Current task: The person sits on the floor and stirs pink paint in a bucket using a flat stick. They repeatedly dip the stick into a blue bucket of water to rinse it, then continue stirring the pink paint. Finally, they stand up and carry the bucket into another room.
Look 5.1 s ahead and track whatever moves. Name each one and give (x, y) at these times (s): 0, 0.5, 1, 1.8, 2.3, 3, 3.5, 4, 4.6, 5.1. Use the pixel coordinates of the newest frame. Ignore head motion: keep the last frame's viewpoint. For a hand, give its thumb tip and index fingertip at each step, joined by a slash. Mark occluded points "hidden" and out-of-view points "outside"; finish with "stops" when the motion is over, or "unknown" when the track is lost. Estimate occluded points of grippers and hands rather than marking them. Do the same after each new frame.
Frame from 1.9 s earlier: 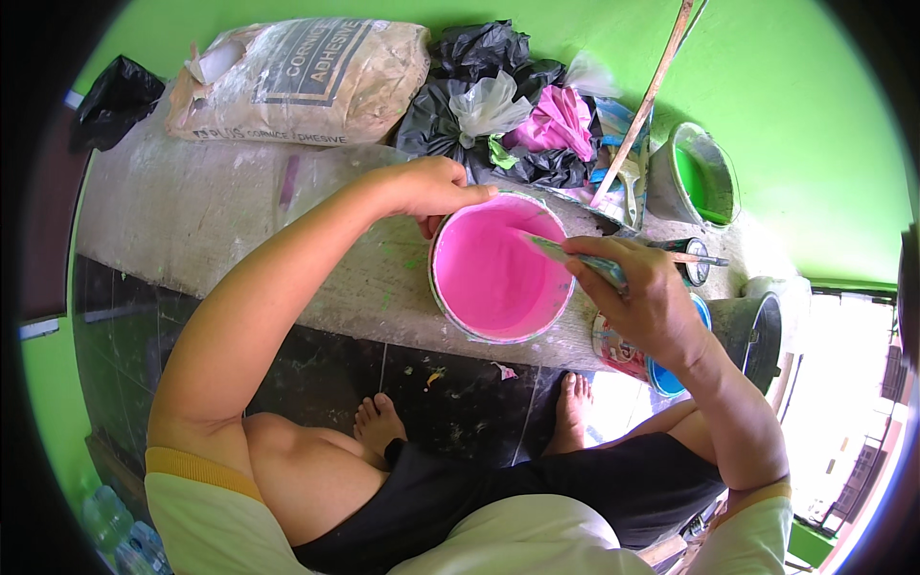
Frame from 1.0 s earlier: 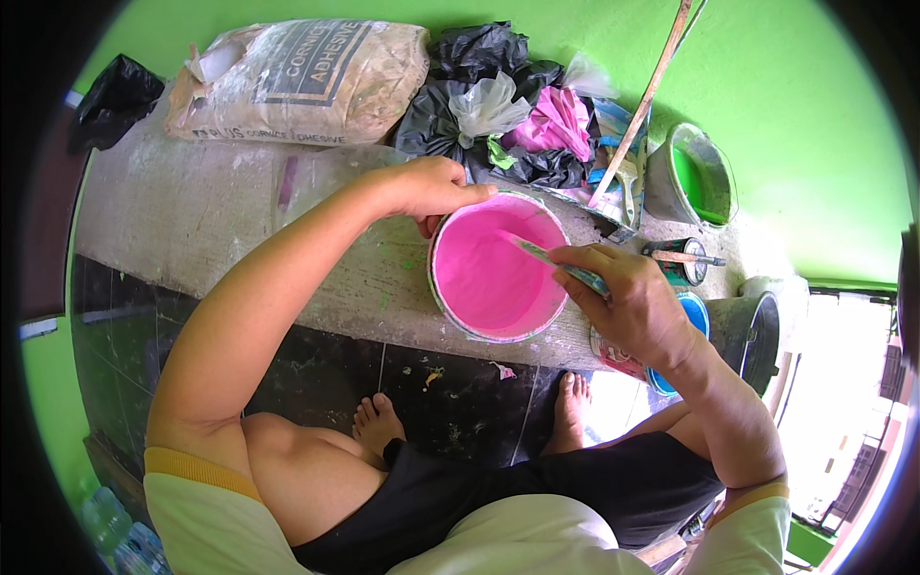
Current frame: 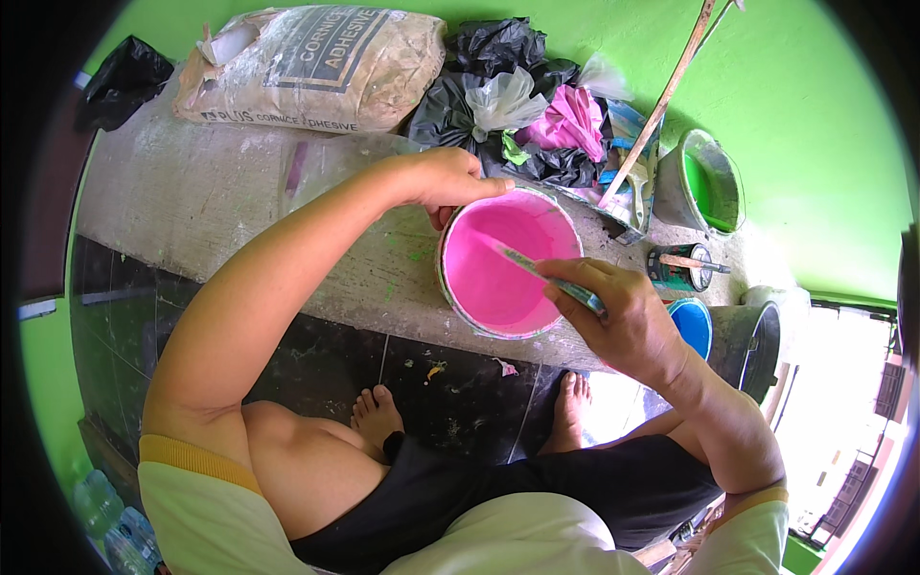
flat stirring stick: (543, 273) (559, 278) (536, 276) (529, 275) (530, 292) (536, 297) (565, 290) (573, 257) (571, 249) (523, 296)
left hand: (520, 190)/(467, 207) (521, 189)/(466, 207) (520, 188)/(466, 206) (521, 187)/(465, 207) (518, 184)/(466, 206) (521, 185)/(467, 206) (518, 183)/(467, 208) (520, 169)/(469, 213) stops
right hand: (554, 295)/(550, 270) (571, 293)/(569, 270) (545, 301)/(539, 275) (542, 300)/(533, 273) (544, 311)/(536, 285) (549, 305)/(548, 287) (565, 293)/(566, 274) (566, 266)/(571, 245) (573, 260)/(576, 239) (532, 311)/(526, 286)

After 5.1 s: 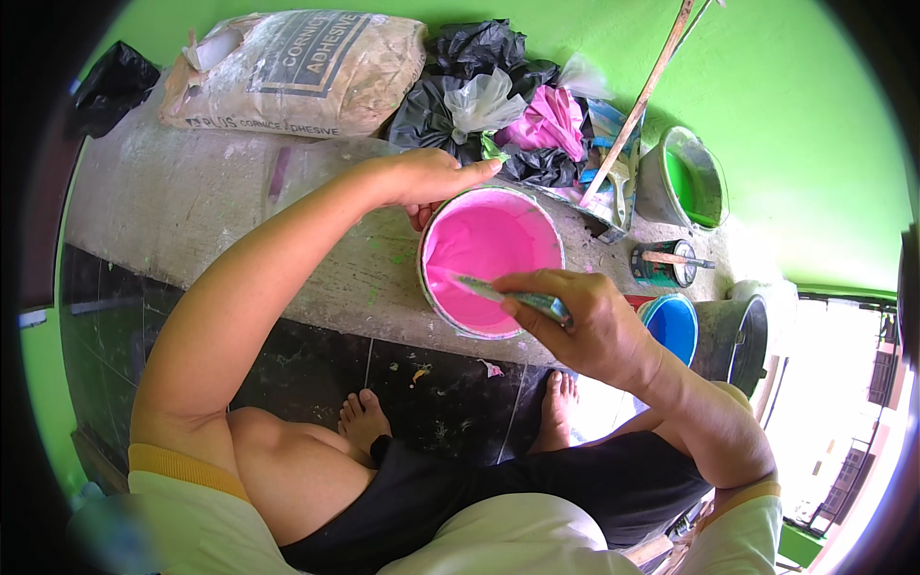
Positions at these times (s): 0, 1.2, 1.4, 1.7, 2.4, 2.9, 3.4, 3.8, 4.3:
flat stirring stick: (503, 295) (537, 261) (548, 257) (536, 291) (509, 293) (545, 250) (550, 282) (516, 285) (541, 250)
right hand: (513, 309)/(505, 285) (548, 276)/(545, 253) (554, 276)/(554, 253) (538, 302)/(537, 278) (521, 308)/(513, 280) (548, 266)/(545, 242) (552, 289)/(550, 268) (524, 296)/(515, 273) (544, 266)/(544, 246)

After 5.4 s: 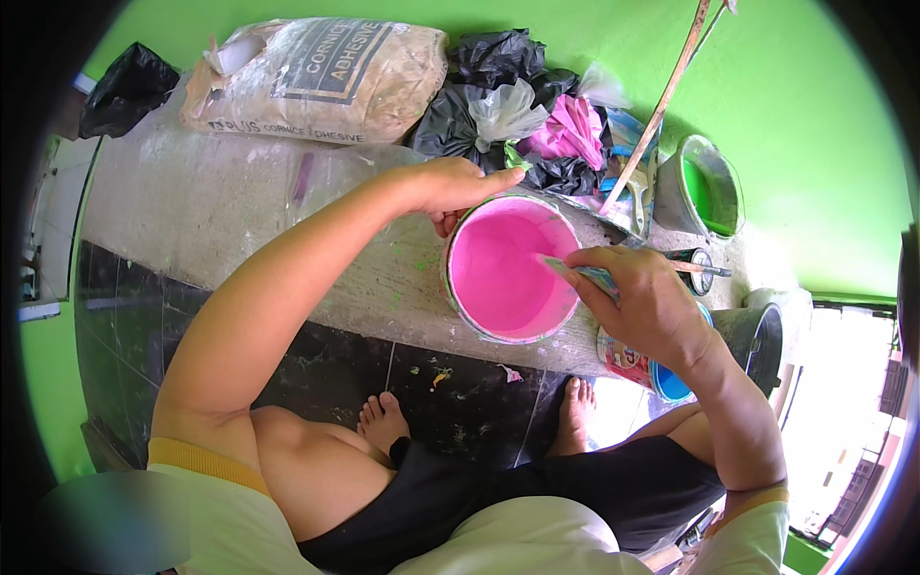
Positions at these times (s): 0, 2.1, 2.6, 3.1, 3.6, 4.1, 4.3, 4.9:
flat stirring stick: (575, 273) (562, 306) (549, 261) (591, 258) (547, 316) (551, 262) (532, 299) (608, 274)
bucket of pink paint: (513, 267) (525, 268) (521, 265) (521, 263) (518, 267) (512, 269) (514, 268) (542, 292)
left hand: (523, 173)/(472, 221) (546, 178)/(495, 213) (540, 175)/(493, 212) (541, 173)/(498, 210) (541, 172)/(485, 214) (524, 154)/(473, 222) (514, 149)/(473, 221) (581, 182)/(521, 231)
right hand: (571, 283)/(573, 264) (588, 302)/(586, 287) (579, 267)/(575, 252) (611, 251)/(611, 240) (566, 308)/(566, 294) (562, 278)/(561, 255) (547, 313)/(539, 288) (615, 297)/(615, 275)

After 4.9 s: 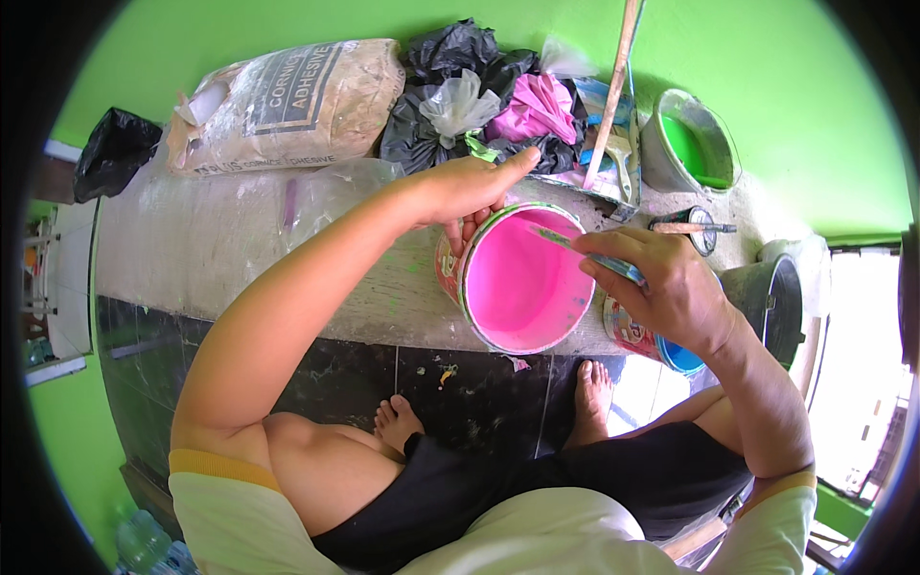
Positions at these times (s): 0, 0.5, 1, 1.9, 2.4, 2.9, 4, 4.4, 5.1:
flat stirring stick: (578, 249) (577, 287) (562, 265) (561, 258) (533, 279) (549, 294) (560, 248) (527, 310) (536, 272)
left hand: (538, 159)/(493, 220) (515, 221)/(502, 222) (512, 220)/(497, 221) (512, 218)/(494, 220) (502, 215)/(487, 218) (508, 216)/(492, 218) (499, 210)/(483, 215) (491, 206)/(479, 210) (490, 206)/(479, 210)
right hand: (589, 271)/(585, 248) (592, 294)/(590, 276) (577, 285)/(574, 258) (577, 276)/(575, 250) (563, 291)/(558, 271) (566, 297)/(562, 279) (573, 264)/(571, 238) (548, 318)/(538, 295) (555, 285)/(548, 262)

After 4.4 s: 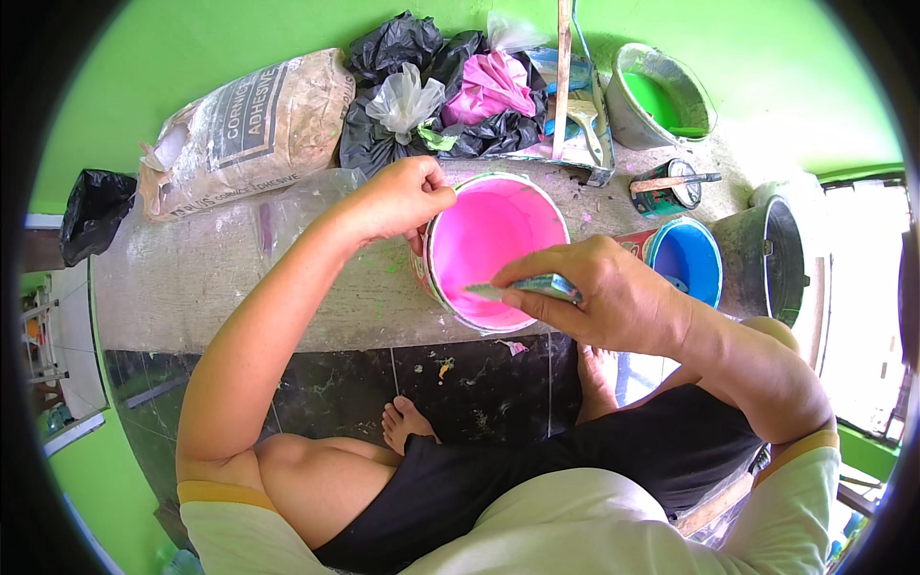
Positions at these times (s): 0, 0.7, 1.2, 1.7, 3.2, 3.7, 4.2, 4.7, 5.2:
flat stirring stick: (515, 292) (519, 251) (540, 229) (542, 257) (534, 173) (520, 155) (523, 171) stops
bucket of pink paint: (494, 253) (495, 251) (497, 251) (486, 247) (466, 242) stops
blue bucket with printed label: (671, 264) (671, 264) (671, 264) (671, 264) (671, 264) (671, 264) (669, 275) (666, 280) (630, 282)
left hand: (455, 194)/(446, 200) (454, 194)/(445, 200) (459, 193)/(447, 200) (444, 190)/(436, 197) (416, 125)/(402, 136) (594, 190)/(579, 196) (649, 292)/(622, 286) (613, 298)/(592, 282) (546, 300)/(551, 281)
right hand: (522, 300)/(509, 277) (524, 265)/(514, 242) (543, 247)/(533, 224) (544, 267)/(536, 246) (550, 142)/(563, 128) (533, 141)/(572, 92) (701, 255)/(705, 238) (703, 249)/(690, 209) (689, 222)/(649, 176)

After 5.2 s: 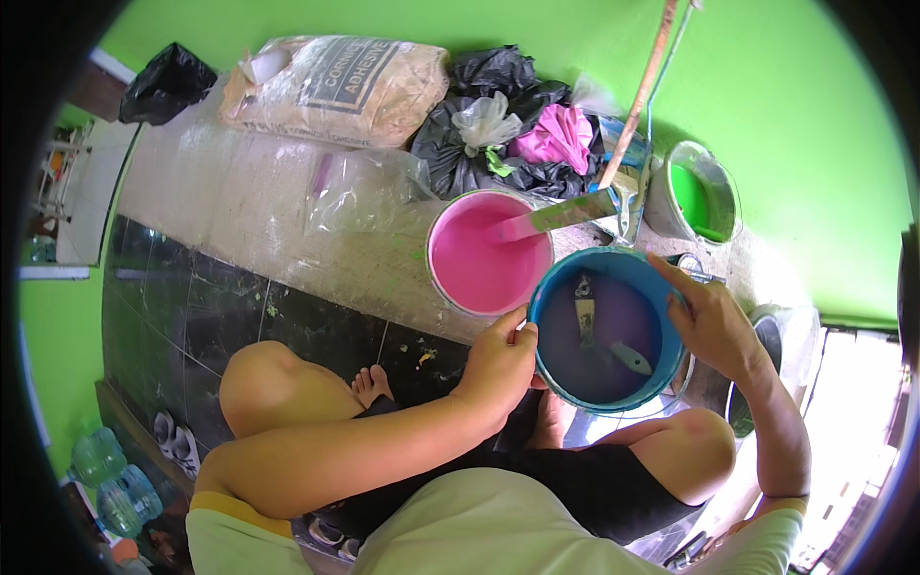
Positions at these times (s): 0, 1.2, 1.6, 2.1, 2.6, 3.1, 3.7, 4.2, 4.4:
flat stirring stick: (555, 217) (555, 217) (555, 217) (555, 217) (555, 217) (510, 246) (531, 269) (519, 238) (501, 265)
blue bucket with printed label: (607, 329) (577, 318) (614, 327) (635, 328) stops
left hand: (536, 322)/(545, 311) (508, 317)/(531, 319) (559, 341)/(553, 320) (618, 360)/(600, 325) (546, 377)/(522, 374) (436, 208)/(434, 217) (452, 207)/(450, 222) stops
right hand: (673, 301)/(654, 255) (640, 268)/(616, 240) (671, 305)/(651, 259) (679, 315)/(674, 277) (633, 255)/(643, 200) (508, 255)/(502, 232) (527, 273)/(526, 259) (518, 247)/(516, 228) (508, 272)/(501, 254)

